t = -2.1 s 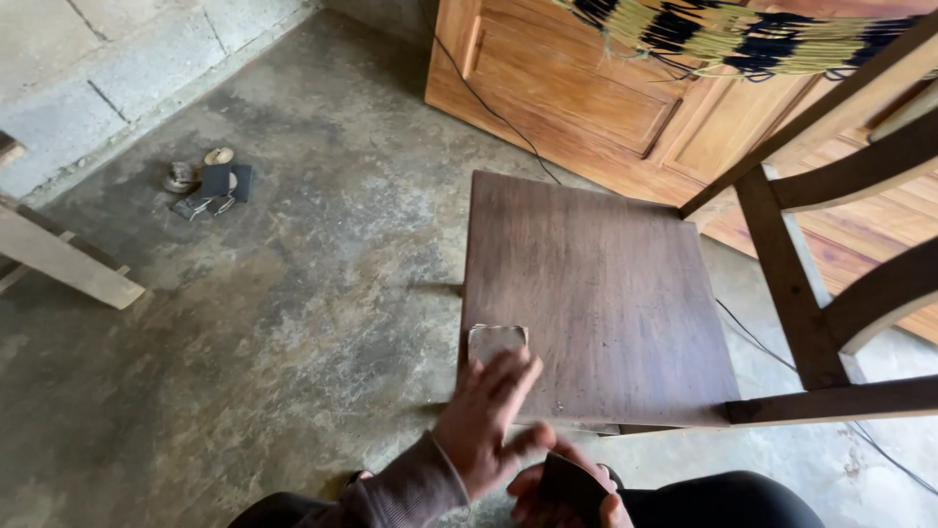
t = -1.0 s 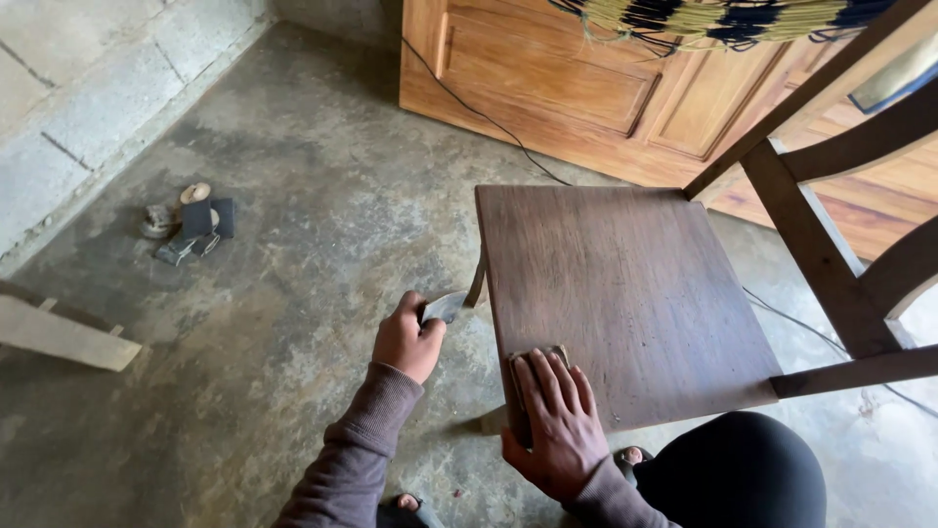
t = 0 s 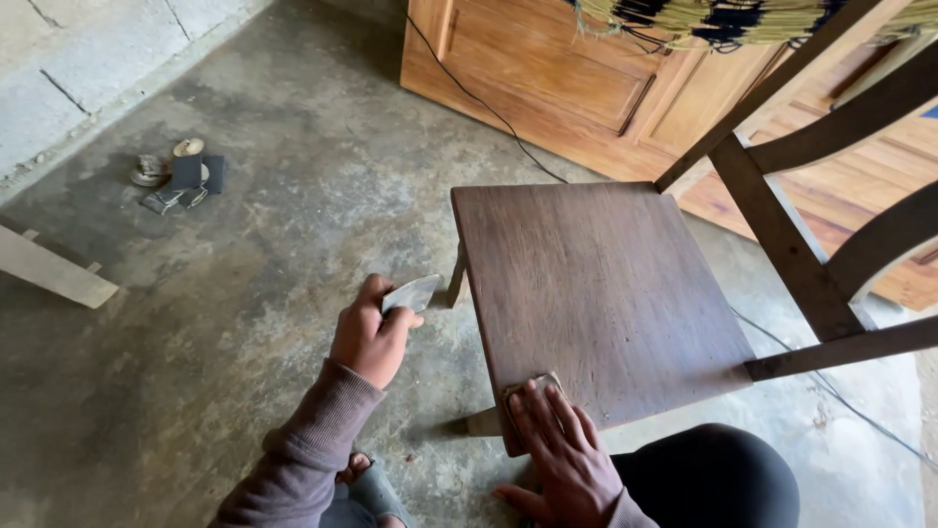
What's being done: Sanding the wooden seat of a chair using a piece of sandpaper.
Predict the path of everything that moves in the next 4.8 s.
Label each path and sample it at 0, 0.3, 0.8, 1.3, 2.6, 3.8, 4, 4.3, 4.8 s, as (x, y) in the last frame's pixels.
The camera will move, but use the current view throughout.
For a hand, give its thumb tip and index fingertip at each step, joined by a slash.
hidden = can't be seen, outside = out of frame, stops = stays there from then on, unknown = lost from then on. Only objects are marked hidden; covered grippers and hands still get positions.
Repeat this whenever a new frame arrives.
small worn sandpaper pad: (533, 399) (522, 363) (534, 401) (504, 293) (520, 380) (498, 271) (512, 323) (520, 357) (506, 287)
thin dark gray sheet: (410, 296) (413, 331) (446, 439) (465, 483) (461, 469) (461, 467) (460, 456) (462, 462) (461, 445)
left hand: (410, 310)/(396, 303) (415, 346)/(413, 310) (419, 467)/(421, 456) (437, 504)/(440, 478) (440, 476)/(444, 464) (435, 479)/(445, 448) (436, 464)/(446, 444) (442, 465)/(450, 444) (437, 454)/(446, 436)
right hand: (498, 488)/(521, 395) (480, 454)/(502, 349) (490, 482)/(517, 384) (456, 345)/(489, 278) (465, 456)/(502, 365) (444, 323)/(481, 258) (456, 379)/(493, 306) (466, 428)/(500, 345) (453, 343)/(487, 271)

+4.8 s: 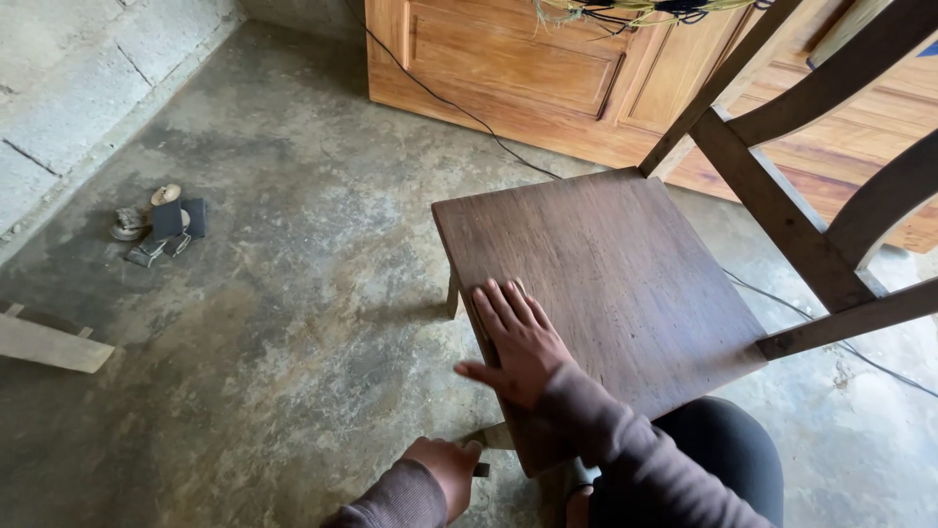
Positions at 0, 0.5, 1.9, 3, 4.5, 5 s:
small worn sandpaper pad: (503, 302) (510, 326) (527, 376) (526, 362) (524, 351) (527, 300)
thin dark gray sheet: (481, 469) (488, 480) (481, 487) stops
right hand: (456, 369)/(482, 288) (469, 397)/(487, 314) (481, 460)/(505, 364) (481, 444)/(504, 348) (482, 430)/(503, 340) (490, 363)/(507, 288)

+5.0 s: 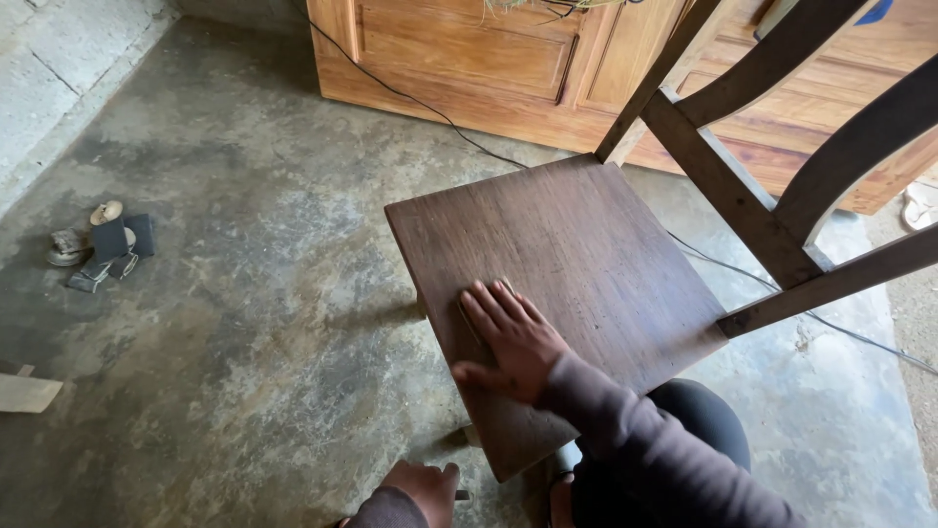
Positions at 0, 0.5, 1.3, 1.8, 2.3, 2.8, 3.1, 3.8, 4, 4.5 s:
small worn sandpaper pad: (490, 302) (528, 355) (515, 322) (498, 278) (539, 366) (493, 268) (524, 340) (510, 276) (535, 335) (522, 270)
thin dark gray sheet: (462, 494) (462, 499) (458, 494) (466, 491) (457, 494) (465, 491) (458, 492) (456, 474) stops
left hand: (442, 504)/(443, 479) (438, 498)/(442, 478) (440, 508)/(441, 477) (458, 494)/(453, 473) (440, 498)/(442, 475) (456, 491)/(455, 471) (441, 495)/(439, 482) stops
right hand: (456, 372)/(469, 291) (493, 439)/(508, 342) (479, 400)/(501, 306) (460, 349)/(482, 264) (509, 463)/(522, 352) (455, 343)/(478, 252) (488, 426)/(510, 323) (472, 345)/(493, 262) (501, 415)/(520, 323) (494, 336)/(513, 256)

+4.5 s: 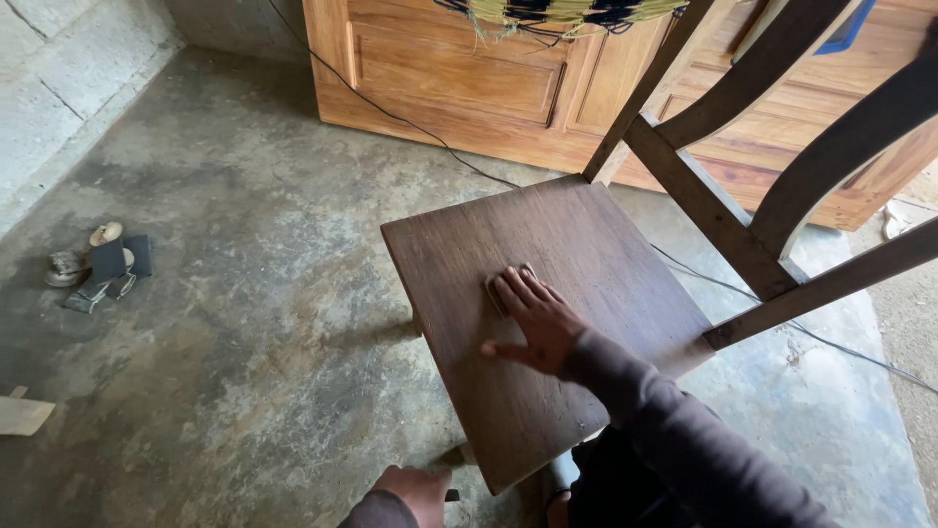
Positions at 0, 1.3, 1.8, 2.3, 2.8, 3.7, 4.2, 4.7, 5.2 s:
small worn sandpaper pad: (513, 287) (569, 365) (521, 276) (555, 317) (571, 338) (579, 327) (563, 289) (564, 264) (592, 323)
thin dark gray sheet: (451, 494) (439, 491) (440, 481) (446, 482) (428, 474) (432, 486) (442, 483) (450, 492) (447, 494)
left hand: (434, 513)/(438, 480) (419, 495)/(431, 468) (433, 492)/(428, 462) (428, 487)/(435, 460) (415, 482)/(418, 452) (428, 488)/(424, 463) (434, 489)/(426, 465) (447, 492)/(435, 478) (442, 495)/(438, 471)
right hand: (486, 352)/(504, 274) (557, 458)/(559, 352) (498, 344)/(511, 264) (540, 404)/(546, 308) (563, 432)/(562, 328) (571, 419)/(569, 319) (542, 362)/(549, 277) (543, 329)/(548, 254) (575, 397)/(582, 310)

